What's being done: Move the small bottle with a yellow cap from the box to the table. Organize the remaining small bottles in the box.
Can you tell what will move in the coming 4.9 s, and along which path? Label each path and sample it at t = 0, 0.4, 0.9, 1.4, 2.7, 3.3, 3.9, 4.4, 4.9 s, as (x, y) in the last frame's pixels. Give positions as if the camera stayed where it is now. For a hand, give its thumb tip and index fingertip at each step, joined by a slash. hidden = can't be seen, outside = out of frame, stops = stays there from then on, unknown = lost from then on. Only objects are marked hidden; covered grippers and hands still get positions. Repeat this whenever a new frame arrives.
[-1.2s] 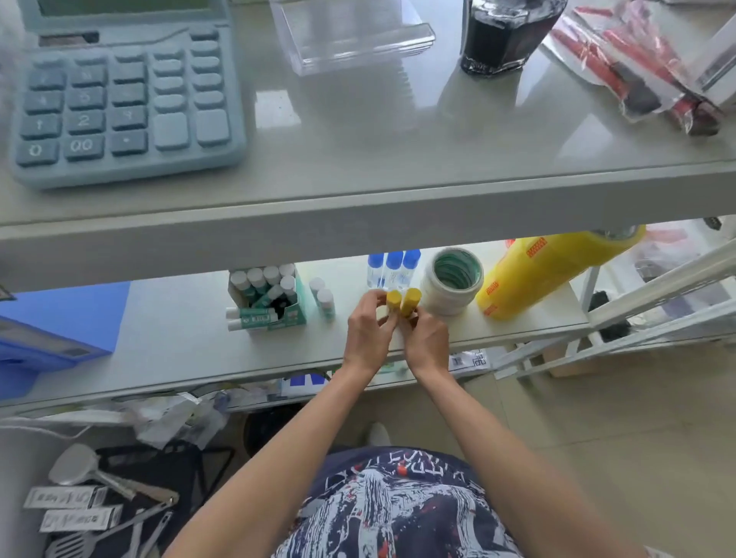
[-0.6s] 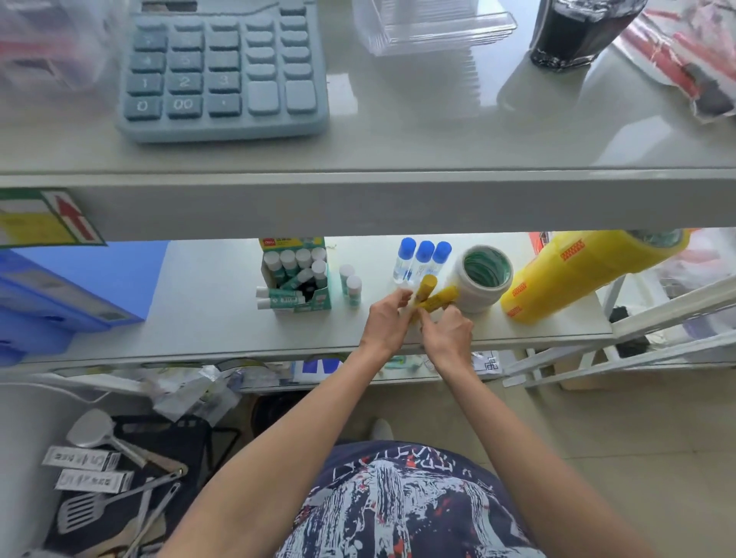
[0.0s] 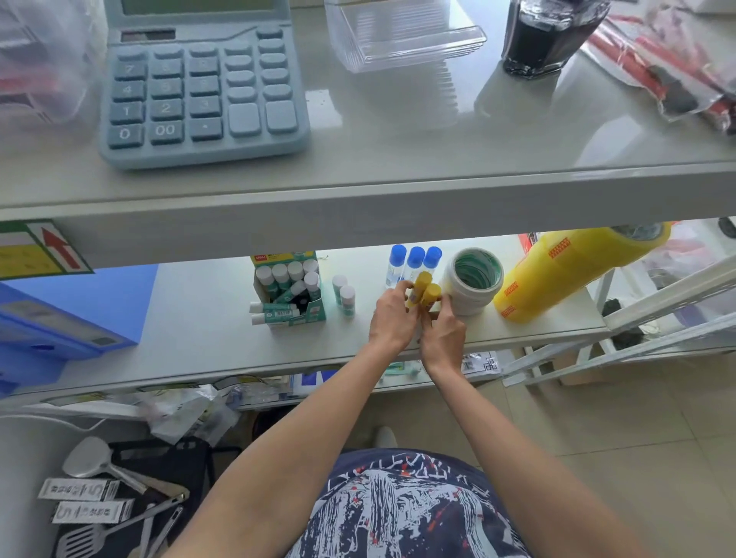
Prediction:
green glue stick with white cap: (347, 300) (347, 300) (347, 300) (355, 297) (284, 287) (296, 284) (309, 282) hidden hidden
green glue stick with white cap: (339, 288) (339, 288) (339, 288) hidden hidden hidden (341, 283) (281, 257) (281, 271)
green glue stick with white cap: (273, 308) (273, 308) (273, 308) (273, 308) (272, 288) (269, 285) (274, 278) hidden hidden
green glue stick with white cap: (275, 318) (275, 318) (275, 318) (275, 318) (265, 295) (271, 294) (269, 282) hidden hidden
left hand: (423, 296)/(416, 288) (421, 291)/(414, 288) (413, 308)/(406, 300) (334, 284)/(344, 265) (269, 294)/(260, 290) (274, 304)/(260, 281) (275, 279)/(256, 274) (273, 283)/(258, 281) (264, 282)/(257, 279)
right hand: (423, 302)/(430, 301) (426, 299)/(423, 306) (421, 309)/(423, 325) (339, 300)/(356, 285) (292, 282)/(293, 283) (291, 269)/(291, 277) (336, 279)/(347, 276) (280, 260)/(280, 250) (285, 272)/(277, 262)

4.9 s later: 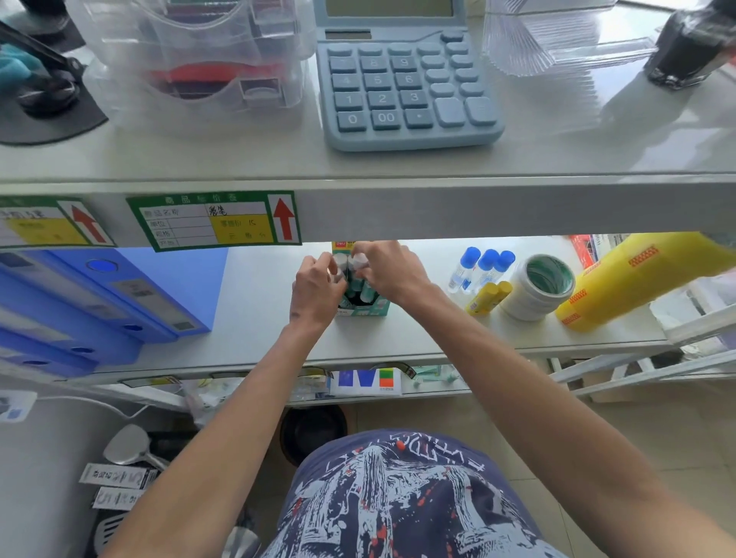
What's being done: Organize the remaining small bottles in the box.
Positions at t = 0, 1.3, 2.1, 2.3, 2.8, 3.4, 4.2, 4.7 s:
left hand: (341, 277)/(334, 274) (338, 290)/(332, 281) (345, 299)/(346, 287) (346, 296)/(339, 291) (347, 286)/(338, 276) (348, 286)/(344, 269) (341, 288)/(334, 286) (342, 294)/(331, 279)
right hand: (365, 267)/(357, 258) (379, 278)/(377, 268) (363, 270)/(359, 260) (369, 256)/(372, 254) (361, 288)/(368, 292) (376, 267)/(382, 269) (376, 303)/(385, 284) (378, 306)/(390, 284)

